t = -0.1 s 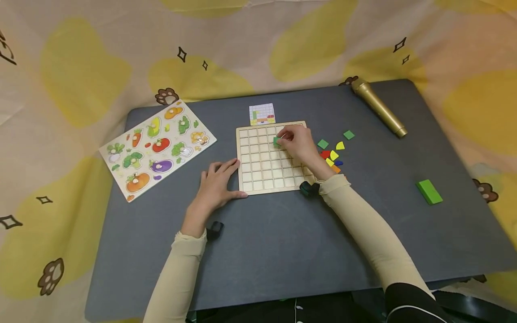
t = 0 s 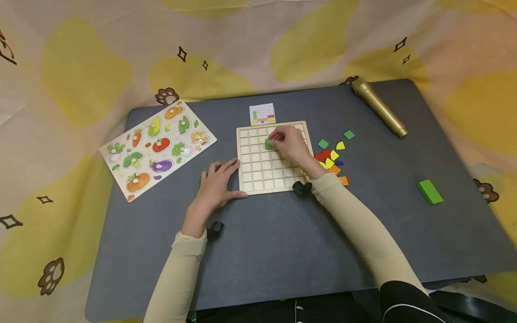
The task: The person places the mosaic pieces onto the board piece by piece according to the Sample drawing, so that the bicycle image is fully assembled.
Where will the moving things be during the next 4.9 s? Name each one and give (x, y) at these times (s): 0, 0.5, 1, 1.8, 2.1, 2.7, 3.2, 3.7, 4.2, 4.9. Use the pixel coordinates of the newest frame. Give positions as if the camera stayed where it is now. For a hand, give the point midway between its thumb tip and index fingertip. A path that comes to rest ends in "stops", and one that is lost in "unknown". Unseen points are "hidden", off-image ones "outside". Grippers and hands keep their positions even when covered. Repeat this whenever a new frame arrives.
green square tile: (268, 144) (255, 147) stops
green square tile: (323, 144) (323, 144) (323, 144) (321, 143) (322, 145) (310, 140) (264, 148) (255, 158) stops
right hand: (266, 140) (251, 144) (251, 147) (315, 139) (320, 143) (305, 138) (259, 148) (251, 154) (257, 154) (326, 130)

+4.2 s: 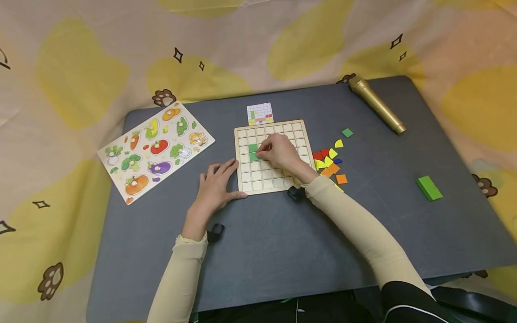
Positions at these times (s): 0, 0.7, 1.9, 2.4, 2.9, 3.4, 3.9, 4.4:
green square tile: (347, 132) hidden (329, 128) (278, 145) (257, 162) stops
right hand: (255, 154) (324, 129) (328, 127) (276, 141) (255, 160) (254, 163) (286, 155) (319, 151)

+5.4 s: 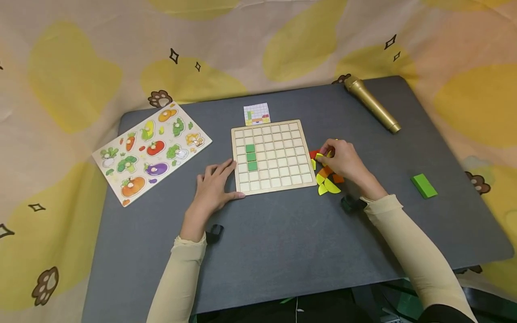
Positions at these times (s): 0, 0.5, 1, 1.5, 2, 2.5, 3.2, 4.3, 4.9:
yellow quarter-circle tile: (319, 157) (283, 146) (259, 146) stops
yellow quarter-circle tile: (313, 164) (313, 164) (313, 164) (313, 164) (313, 164) (313, 164) (294, 162) (243, 179) (244, 177)
right hand: (316, 158) (281, 145) (258, 146) (262, 151) (295, 151) (308, 161) (289, 160) (239, 175) (273, 170)

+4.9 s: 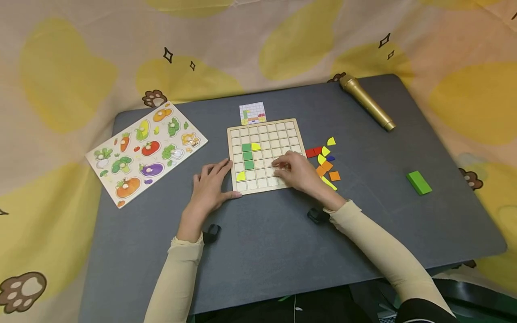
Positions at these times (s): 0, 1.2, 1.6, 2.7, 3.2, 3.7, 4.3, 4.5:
yellow quarter-circle tile: hidden (312, 170) (284, 167) (249, 175) stops
yellow quarter-circle tile: (319, 189) (319, 189) (319, 189) (319, 189) (319, 189) (324, 188) (304, 179) (282, 175)
right hand: (270, 169) (305, 172) (278, 170) (248, 175) (274, 178) (317, 189) (297, 182) (276, 176)

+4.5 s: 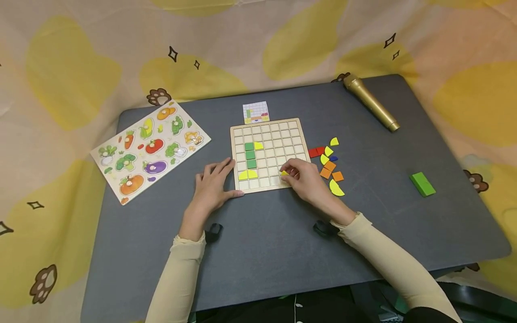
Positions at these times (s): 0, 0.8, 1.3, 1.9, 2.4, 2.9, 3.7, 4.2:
yellow quarter-circle tile: (284, 174) (244, 182) stops
yellow quarter-circle tile: (334, 186) (334, 186) (334, 186) (334, 186) (334, 184) (326, 178) (257, 182) (253, 183)
right hand: (278, 176) (238, 182) (242, 182) (282, 179) (328, 183) (321, 181) (255, 179) (250, 182)

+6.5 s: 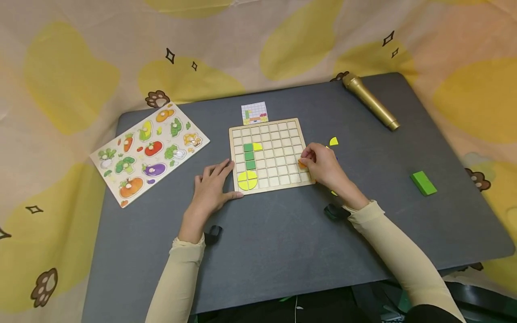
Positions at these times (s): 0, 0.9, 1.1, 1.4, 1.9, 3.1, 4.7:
orange square tile: (303, 163) (262, 173) stops
orange square tile: (322, 176) (322, 176) (322, 176) (322, 177) (321, 179) (277, 171) (272, 171)
right hand: (298, 160) (258, 170) (262, 170) (284, 173) (318, 179) (275, 173) (336, 177)

